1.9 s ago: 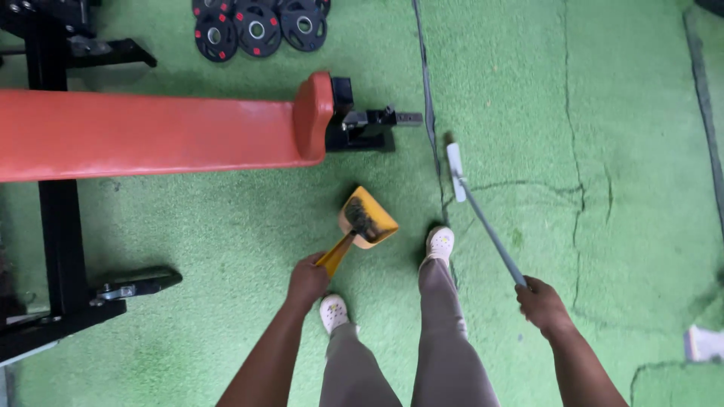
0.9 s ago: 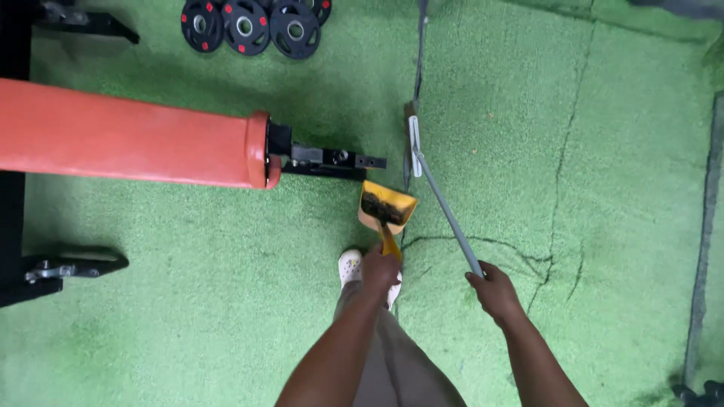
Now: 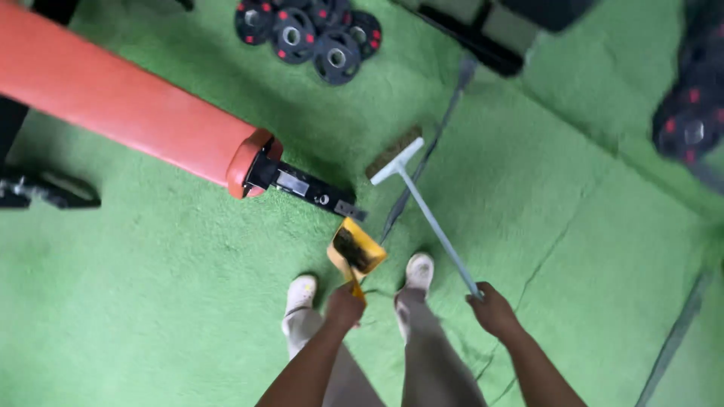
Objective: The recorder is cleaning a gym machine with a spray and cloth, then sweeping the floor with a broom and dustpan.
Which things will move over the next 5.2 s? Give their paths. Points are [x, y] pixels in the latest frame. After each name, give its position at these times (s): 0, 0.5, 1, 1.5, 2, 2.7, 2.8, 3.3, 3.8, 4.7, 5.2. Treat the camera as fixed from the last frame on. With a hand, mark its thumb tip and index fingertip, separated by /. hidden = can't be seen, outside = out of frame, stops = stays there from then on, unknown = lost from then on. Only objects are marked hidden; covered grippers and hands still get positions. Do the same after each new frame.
yellow long-handled dustpan: [355, 252] [357, 246] [354, 265] [342, 269] [343, 274] [349, 269] [349, 268] [351, 267] [346, 273] [353, 284] [359, 288]
pale blue broom: [422, 206] [440, 146] [431, 194] [403, 241] [386, 249] [404, 249] [416, 250] [430, 211] [460, 196] [447, 225] [485, 210]
left hand: [361, 294]/[361, 283] [361, 283]/[357, 270] [366, 293]/[362, 281] [366, 284]/[364, 282] [372, 296]/[370, 288] [375, 292]/[372, 285] [378, 288]/[376, 282] [368, 287]/[365, 278] [361, 291]/[359, 287] [360, 297]/[358, 294] [355, 308]/[352, 304]
right hand: [466, 293]/[474, 285] [483, 199]/[485, 190] [506, 248]/[499, 228] [480, 291]/[475, 275] [446, 300]/[440, 285] [468, 309]/[468, 306] [495, 306]/[489, 294] [470, 262]/[472, 250] [545, 252]/[537, 229] [496, 281]/[497, 277] [586, 275]/[578, 251]

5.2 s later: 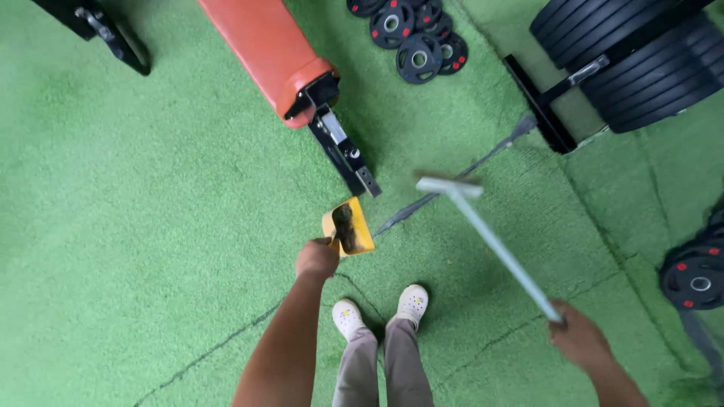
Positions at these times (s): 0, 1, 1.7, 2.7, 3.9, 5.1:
yellow long-handled dustpan: [347, 228] [339, 216] [330, 211] [325, 235] [333, 240] [430, 145]
pale blue broom: [484, 231] [428, 234] [398, 245] [454, 224] [424, 266] [566, 80]
left hand: [335, 242]/[333, 241] [350, 231]/[345, 232] [336, 232]/[338, 232] [296, 259]/[302, 247] [303, 280]/[305, 264] [426, 201]/[415, 192]
right hand: [549, 323]/[550, 301] [458, 296]/[457, 291] [441, 314]/[438, 295] [513, 301]/[512, 277] [489, 348]/[491, 332] [630, 110]/[629, 110]

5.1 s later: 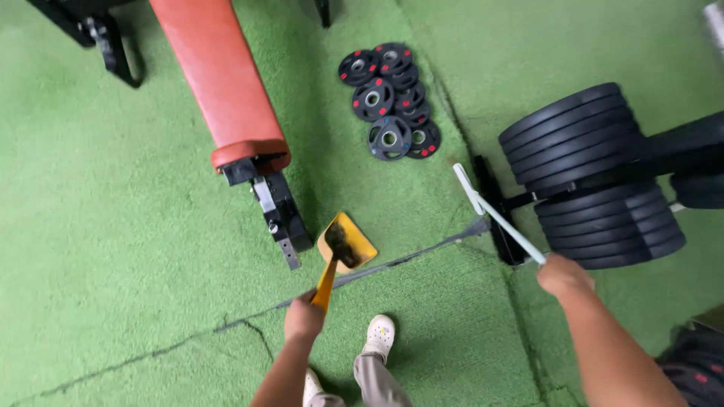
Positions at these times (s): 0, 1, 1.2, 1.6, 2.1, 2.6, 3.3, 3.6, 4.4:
yellow long-handled dustpan: [344, 245] [349, 240] [343, 242] [330, 239] [317, 191] [322, 167] [327, 165] [324, 179] [333, 251]
pale blue broom: [496, 216] [410, 243] [399, 245] [427, 211] [378, 118] [361, 97] [360, 119] [370, 143] [372, 208]
left hand: [319, 302]/[316, 288] [324, 286]/[322, 272] [324, 288]/[322, 272] [317, 301]/[315, 281] [326, 256]/[320, 242] [343, 195]/[331, 192] [342, 193]/[334, 190] [355, 238]/[343, 232] [376, 286]/[361, 278]
right hand: [541, 267]/[545, 264] [445, 298]/[447, 294] [451, 313]/[450, 299] [488, 281]/[492, 270] [460, 151]/[462, 137] [423, 111]/[426, 109] [417, 133]/[412, 126] [454, 127]/[446, 119] [430, 178]/[448, 180]

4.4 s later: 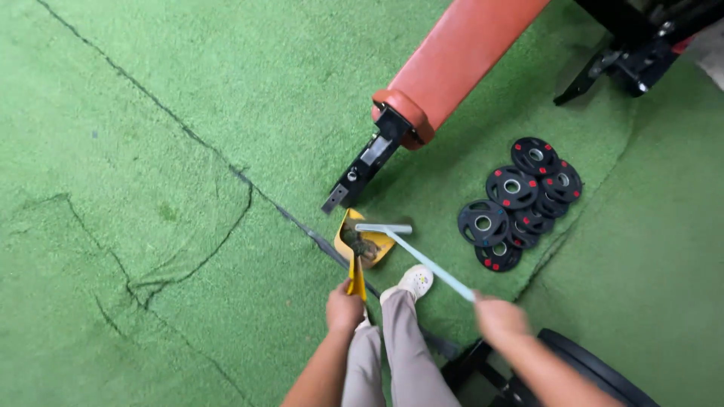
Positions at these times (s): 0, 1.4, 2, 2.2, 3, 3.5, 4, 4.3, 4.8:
pale blue broom: [416, 253] [439, 185] [474, 197] [421, 239] [412, 244] [436, 203] [477, 181] [421, 187] [460, 196]
left hand: [353, 300]/[350, 280] [353, 287]/[347, 271] [354, 285]/[348, 271] [356, 284]/[351, 271] [358, 279]/[354, 266] [361, 280]/[356, 267] [351, 285]/[345, 270] stops
right hand: [477, 295]/[483, 311] [472, 227]/[475, 232] [512, 248]/[511, 241] [462, 285]/[467, 285] [473, 279]/[483, 287] [473, 244]/[479, 253] [533, 229]/[536, 222] [453, 233]/[456, 232] [539, 240]/[535, 228]

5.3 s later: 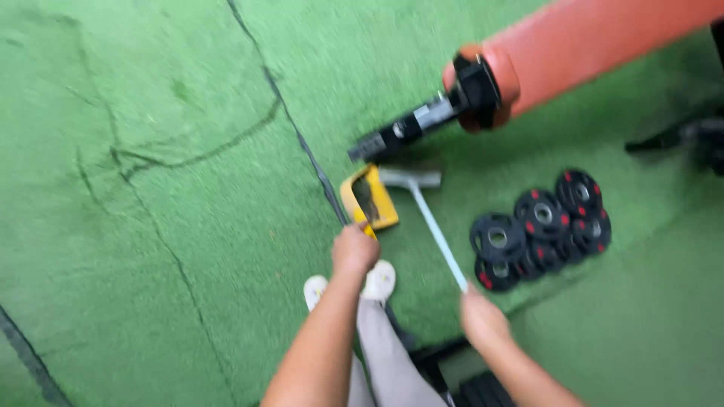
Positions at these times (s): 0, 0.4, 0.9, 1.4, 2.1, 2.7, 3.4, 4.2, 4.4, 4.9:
yellow long-handled dustpan: [369, 200] [359, 197] [357, 209] [350, 211] [349, 210] [345, 209] [356, 210] stops
pale blue broom: [430, 219] [507, 183] [442, 229] [500, 204] [493, 200] [494, 188] [507, 190] [438, 194] [437, 230] [451, 202]
left hand: [363, 233]/[366, 214] [371, 240]/[371, 223] [353, 248]/[355, 229] [337, 263]/[337, 243] [351, 247]/[353, 231] [356, 241]/[359, 226] [348, 255]/[349, 235] stops
right hand: [466, 293]/[467, 284] [556, 256]/[559, 246] [510, 306]/[509, 290] [554, 281]/[556, 263] [547, 272]/[548, 261] [545, 252]/[546, 244] [533, 258]/[536, 252] [464, 261]/[468, 259] [495, 299]/[494, 303] [471, 257]/[473, 266]

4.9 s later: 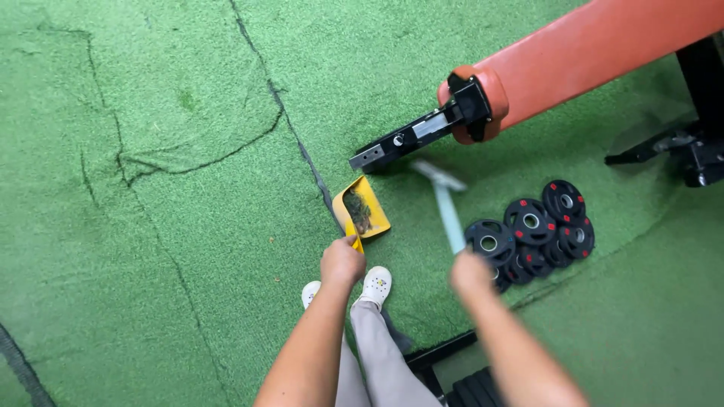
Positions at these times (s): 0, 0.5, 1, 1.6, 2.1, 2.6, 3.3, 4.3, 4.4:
yellow long-handled dustpan: [360, 210] [359, 207] [360, 208] [355, 216] [336, 220] [323, 214] [327, 213] stops
pale blue broom: [445, 203] [512, 203] [443, 235] [407, 246] [479, 291] [369, 259] [381, 240] [446, 240] [468, 222]
left hand: [353, 251]/[355, 235] [358, 250]/[358, 233] [359, 249]/[360, 232] [348, 254]/[350, 237] [287, 254]/[299, 233] [311, 257]/[320, 241] [310, 247]/[317, 233] [329, 246]/[331, 234] [331, 247]/[332, 232]
right hand: [464, 254]/[465, 263] [536, 267]/[542, 258] [511, 318]/[514, 308] [444, 322]/[447, 306] [508, 380]/[515, 369] [372, 339]/[379, 326] [384, 310]/[388, 313] [513, 324]/[517, 307] [516, 287]/[520, 273]

